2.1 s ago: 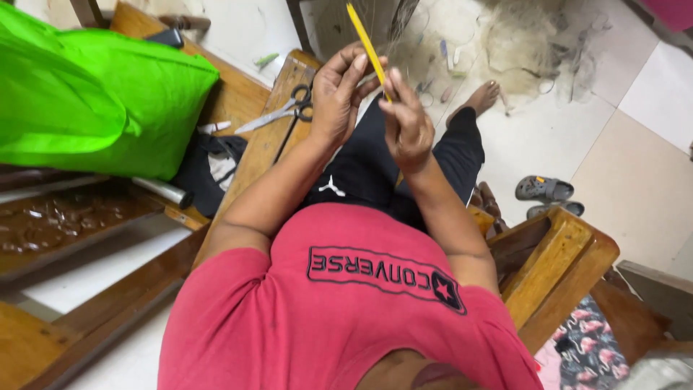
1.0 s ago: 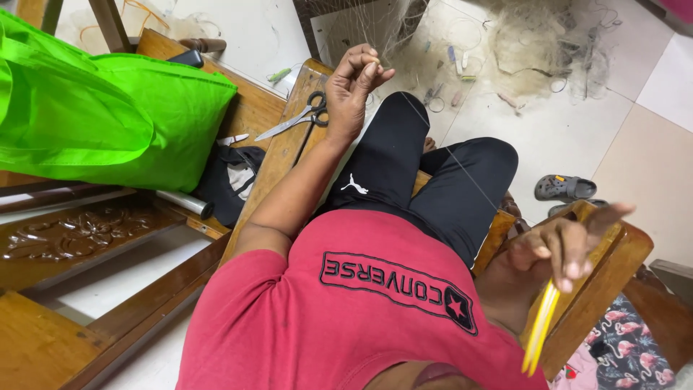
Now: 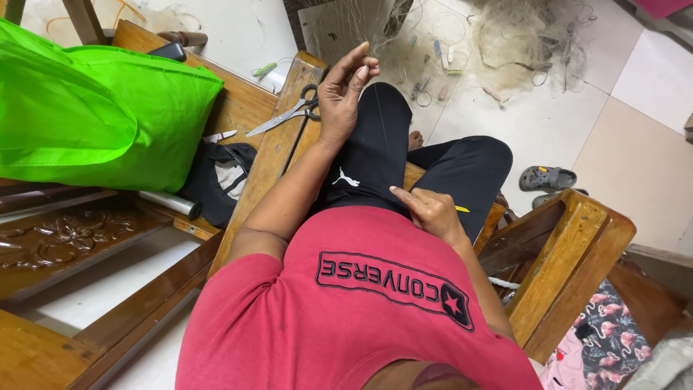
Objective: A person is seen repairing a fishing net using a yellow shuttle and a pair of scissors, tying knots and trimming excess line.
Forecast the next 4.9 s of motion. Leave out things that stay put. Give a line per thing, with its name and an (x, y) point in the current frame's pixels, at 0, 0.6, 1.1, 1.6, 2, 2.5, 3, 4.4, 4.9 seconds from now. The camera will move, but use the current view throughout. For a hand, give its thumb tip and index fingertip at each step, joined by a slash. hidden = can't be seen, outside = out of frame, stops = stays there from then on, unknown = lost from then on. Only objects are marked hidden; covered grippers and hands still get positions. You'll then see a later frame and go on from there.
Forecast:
yellow netting shuttle: (453, 208) (456, 211) (461, 198) (423, 142) (498, 82) (506, 78) (599, 80) hidden hidden
translucent fishing net: (360, 24) (356, 30) (358, 32) (341, 31) (342, 35) (345, 39) (341, 40) (350, 40) (344, 37)
left hand: (366, 71)/(364, 46) (369, 75)/(368, 58) (372, 78)/(372, 62) (362, 75)/(368, 71) (336, 85)/(370, 75) (385, 99)/(389, 93) (380, 97)/(383, 96) (380, 98)/(384, 94) (373, 94)/(378, 91)
right hand: (418, 192)/(394, 186) (421, 195)/(397, 190) (401, 204)/(384, 203) (344, 173)/(322, 172) (404, 69)/(400, 67) (412, 59)/(411, 54) (511, 8)/(512, 7) (412, 110)/(419, 82) (386, 90)/(388, 87)

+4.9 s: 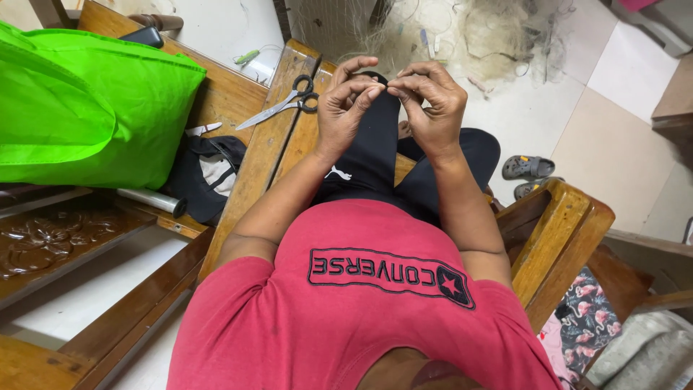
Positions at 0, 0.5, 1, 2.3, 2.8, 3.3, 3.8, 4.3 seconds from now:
yellow netting shuttle: hidden hidden hidden (401, 50) (395, 23) (399, 28) (378, 41) (314, 133)
translucent fishing net: (346, 27) (336, 21) (327, 20) (321, 9) (315, 7) (312, 4) (314, 6) (328, 9)
left hand: (376, 88)/(380, 85) (363, 72)/(368, 53) (367, 69)/(366, 57) (343, 54)/(346, 50) (339, 51)/(343, 46) (340, 51)/(344, 47) (347, 57)/(351, 57) (353, 56)/(355, 56)
right hand: (390, 84)/(393, 82) (373, 56)/(375, 55) (365, 56)/(366, 51) (409, 77)/(393, 19) (345, 15)/(347, 28) (350, 19)/(356, 26) (345, 38)/(348, 36) (306, 161)/(303, 159)

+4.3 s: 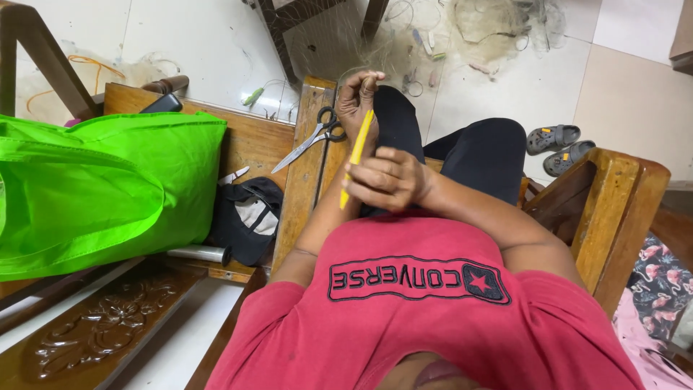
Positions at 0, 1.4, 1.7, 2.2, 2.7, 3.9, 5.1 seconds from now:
yellow netting shuttle: (356, 159) (428, 94) (429, 105) (482, 151) (460, 164) (486, 197) (510, 80)
left hand: (373, 76)/(374, 75) (373, 77)/(377, 75) (373, 77)/(377, 74) (379, 79)/(382, 74) (381, 79)/(385, 75) (380, 78)/(384, 79) (388, 86)/(389, 80)
right hand: (355, 188)/(350, 187) (436, 86)/(457, 73) (437, 102)/(438, 99) (492, 142)/(497, 136) (441, 159)/(439, 152) (473, 193)/(468, 192) (490, 70)/(486, 64)

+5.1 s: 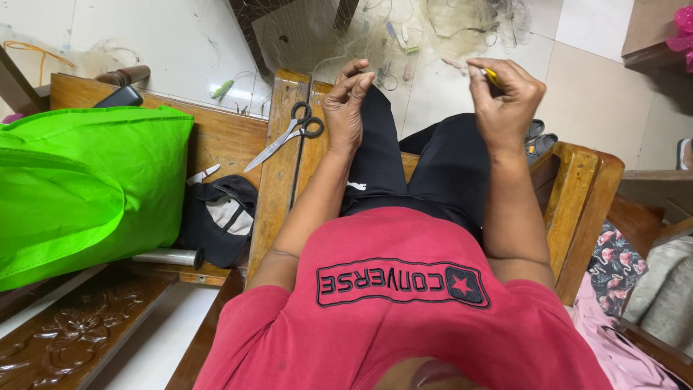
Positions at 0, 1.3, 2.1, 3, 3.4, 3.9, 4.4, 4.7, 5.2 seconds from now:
yellow netting shuttle: (492, 77) (487, 78) (416, 63) (386, 85) (371, 34) outside outside (314, 22) (358, 148)
translucent fishing net: (319, 35) (315, 32) (309, 27) (302, 27) (294, 28) (285, 26) (284, 27) (289, 29) (319, 22)
left hand: (370, 80)/(370, 74) (372, 80)/(373, 73) (352, 75)/(348, 51) (352, 70)/(354, 68) (351, 72)/(352, 68) (345, 77)/(344, 98) (350, 72)/(353, 80) (351, 73)/(356, 75) (350, 70)/(354, 73)
right hand: (472, 66)/(469, 60) (474, 85)/(471, 44) (382, 55)/(383, 59) (353, 68)/(350, 68) (395, 41)/(365, 24) (324, 60)/(341, 55) (336, 64)/(345, 61) (329, 66)/(341, 75) (357, 145)/(350, 142)

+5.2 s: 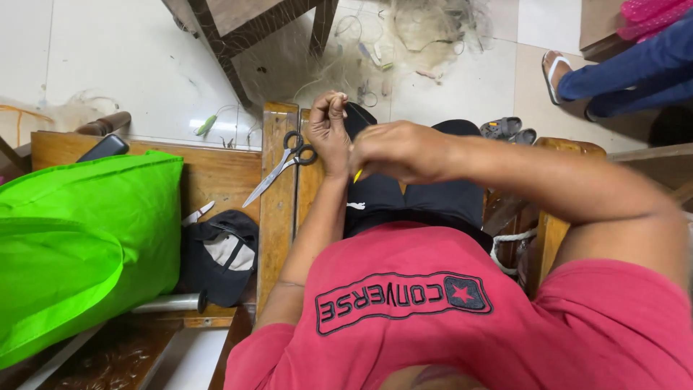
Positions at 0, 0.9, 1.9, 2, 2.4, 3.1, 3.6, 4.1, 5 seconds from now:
yellow netting shuttle: (358, 173) (424, 188) (385, 24) (317, 27) (297, 37) (300, 45) (334, 105) (413, 144) (424, 173)
translucent fishing net: (303, 56) (291, 64) (278, 63) (275, 66) (270, 68) (272, 69) (280, 67) (289, 68) (294, 67)
left hand: (338, 97)/(342, 100) (337, 98)/(343, 96) (338, 104)/(337, 98) (335, 104)/(338, 106) (334, 103)/(338, 108) (330, 102)/(338, 109) (333, 101)/(335, 98) (336, 99)/(342, 97) (353, 103)/(352, 101)
right hand: (357, 170)/(350, 169) (411, 186)/(406, 183) (343, 80)/(347, 84) (324, 88)/(336, 88) (321, 85)/(334, 87) (324, 93)/(330, 102) (342, 163)/(349, 165) (408, 148)/(411, 137) (417, 177)/(412, 174)

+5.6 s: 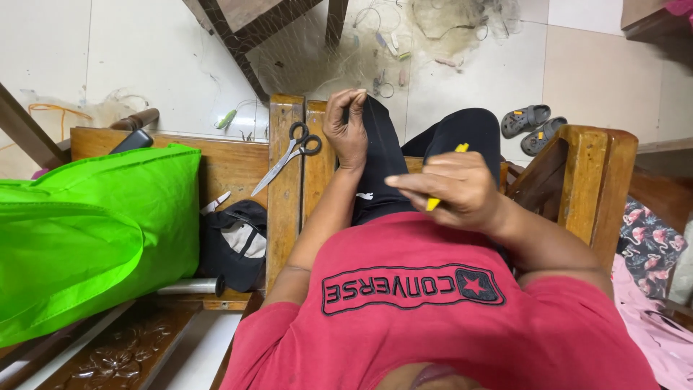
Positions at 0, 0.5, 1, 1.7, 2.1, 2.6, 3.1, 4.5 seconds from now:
yellow netting shuttle: (447, 178) (373, 98) (395, 79) (389, 80) (364, 87) (359, 106) (414, 134) (430, 128)
right hand: (404, 189)/(389, 183) (344, 137)/(309, 99) (373, 73)/(374, 55) (369, 75)/(371, 57) (348, 93)/(345, 75) (356, 133)/(352, 133) (405, 140)/(407, 125) (428, 132)/(420, 100)

